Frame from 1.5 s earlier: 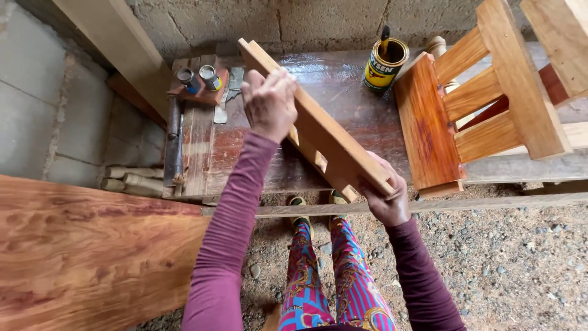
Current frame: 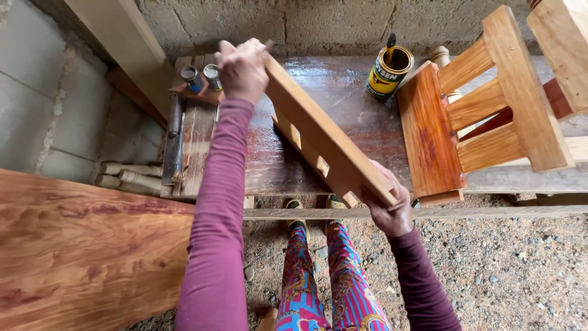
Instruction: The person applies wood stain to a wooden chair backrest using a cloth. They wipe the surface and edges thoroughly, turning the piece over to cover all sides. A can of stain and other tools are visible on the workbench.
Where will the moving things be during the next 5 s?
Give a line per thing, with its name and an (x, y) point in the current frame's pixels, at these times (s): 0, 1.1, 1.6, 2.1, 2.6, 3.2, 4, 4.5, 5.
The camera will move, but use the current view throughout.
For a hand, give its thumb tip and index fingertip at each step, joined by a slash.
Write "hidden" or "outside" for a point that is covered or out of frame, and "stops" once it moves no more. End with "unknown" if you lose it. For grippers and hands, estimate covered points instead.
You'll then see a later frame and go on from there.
unstained slatted wooden chair backrest: (320, 140) (329, 142) (320, 139) (318, 138) (322, 134) (314, 138) (333, 155) (318, 170) (311, 170)
small folded piece of sandpaper: (266, 46) (330, 118) (283, 79) (276, 70) (277, 56) (261, 47) (242, 223) (244, 226) (259, 218)
left hand: (267, 52)/(265, 52) (337, 141)/(344, 135) (295, 96)/(297, 91) (287, 81)/(286, 79) (281, 70)/(283, 67) (261, 55)/(260, 51) (240, 224)/(246, 225) (242, 228)/(249, 231) (263, 223)/(259, 215)
right hand: (361, 189)/(370, 163) (366, 187)/(373, 158) (359, 187)/(369, 161) (365, 188)/(373, 159) (369, 188)/(378, 158) (365, 187)/(369, 163) (396, 199)/(391, 196) (368, 221)/(362, 222) (355, 210)/(377, 196)

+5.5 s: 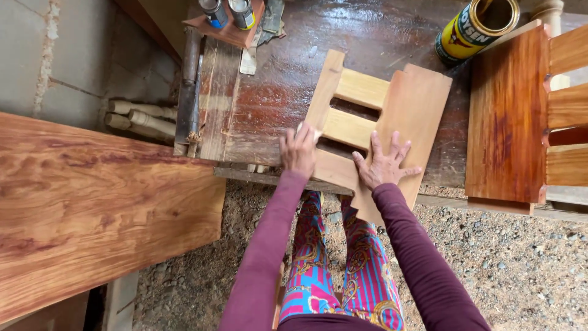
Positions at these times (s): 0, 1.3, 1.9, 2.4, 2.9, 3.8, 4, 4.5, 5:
small folded piece of sandpaper: (311, 132) (302, 183) (302, 181) (306, 98) (317, 62) (312, 71) (311, 84) (307, 95) (306, 109)
left hand: (312, 148)/(308, 136) (301, 187)/(302, 176) (306, 184)/(304, 172) (318, 107)/(311, 101) (326, 76)/(319, 70) (320, 80)/(313, 75) (320, 90)/(313, 84) (314, 100)/(311, 92) (312, 119)/(308, 109)
right hand: (354, 155)/(374, 134) (329, 143)/(347, 109) (323, 151)/(338, 115) stops

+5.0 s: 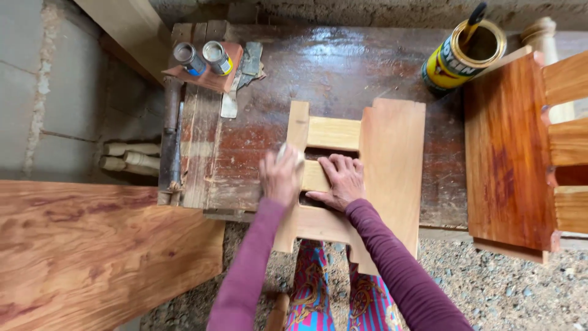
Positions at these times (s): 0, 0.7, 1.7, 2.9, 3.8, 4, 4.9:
small folded piece of sandpaper: (291, 154) (301, 138) (295, 177) (289, 243) (283, 183) (277, 230) (295, 172)
left hand: (299, 163)/(294, 153) (304, 144)/(307, 134) (295, 183)/(299, 170) (289, 245)/(292, 235) (296, 192)/(282, 183) (288, 233)/(279, 220) (296, 182)/(296, 171)

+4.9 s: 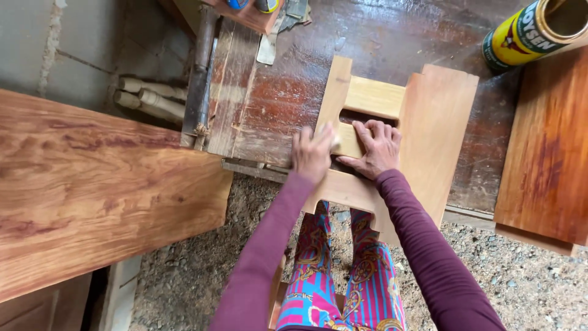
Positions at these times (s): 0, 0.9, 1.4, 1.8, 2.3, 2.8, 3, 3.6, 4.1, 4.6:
unstained slatted wooden chair backrest: (399, 147) (399, 153) (396, 149) (395, 153) (397, 151) (397, 160) (396, 161) (393, 158) (379, 164) (377, 158)
small folded piece of sandpaper: (329, 137) (337, 101) (337, 97) (336, 83) (333, 85) (314, 186) (317, 184) (318, 169) (316, 168) (329, 177)
left hand: (328, 147)/(330, 136) (343, 105)/(340, 95) (337, 104)/(343, 96) (337, 90)/(341, 78) (343, 91)/(337, 81) (318, 192)/(318, 178) (323, 194)/(319, 181) (325, 178)/(321, 170) (324, 177)/(321, 165) (331, 183)/(326, 170)
right hand: (339, 160)/(355, 123) (338, 162)/(357, 123) (336, 160)/(354, 123) (336, 161)/(354, 124) (336, 161)/(355, 125) (343, 167)/(360, 129) (387, 184)/(415, 158) (399, 234)/(394, 233) (396, 210)/(384, 203) (356, 225)/(346, 221)

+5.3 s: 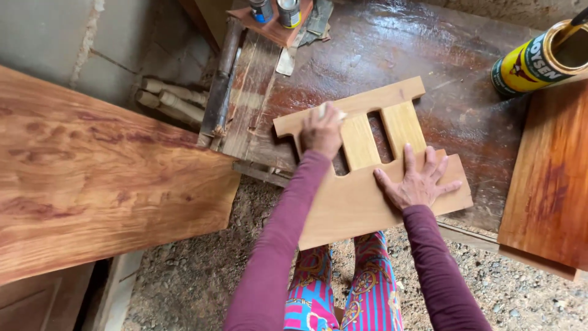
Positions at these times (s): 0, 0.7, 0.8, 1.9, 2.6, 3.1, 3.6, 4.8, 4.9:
unstained slatted wooden chair backrest: (367, 165) (348, 165) stops
small folded piece of sandpaper: (333, 112) (266, 118) (268, 119) (272, 112) (315, 101) (278, 117) (269, 105) (307, 97) (338, 95)
left hand: (332, 124)/(327, 107) (273, 125)/(271, 115) (274, 127)/(272, 116) (277, 118)/(281, 108) (318, 104)/(314, 98) (285, 121)/(283, 119) (275, 115)/(274, 112) (314, 106)/(312, 100) (342, 105)/(340, 91)
right hand: (377, 171)/(408, 144) (374, 157)/(408, 150) (373, 157)/(407, 147) (372, 153)/(409, 142) stops

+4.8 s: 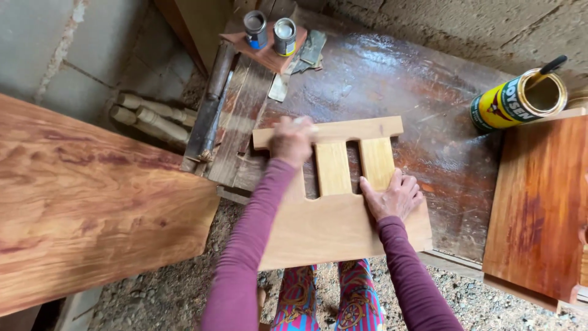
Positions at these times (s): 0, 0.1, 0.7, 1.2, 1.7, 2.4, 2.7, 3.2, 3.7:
small folded piece of sandpaper: (305, 124) (335, 126) (395, 117) (396, 123) (297, 197) (284, 195) (284, 172) (285, 182) (288, 187)
left hand: (311, 134)/(310, 128) (338, 135)/(337, 122) (391, 130)/(390, 128) (386, 133)/(394, 130) (298, 201)/(297, 189) (285, 202)/(285, 192) (285, 182)/(286, 172) (282, 189)/(286, 177) (292, 193)/(288, 180)

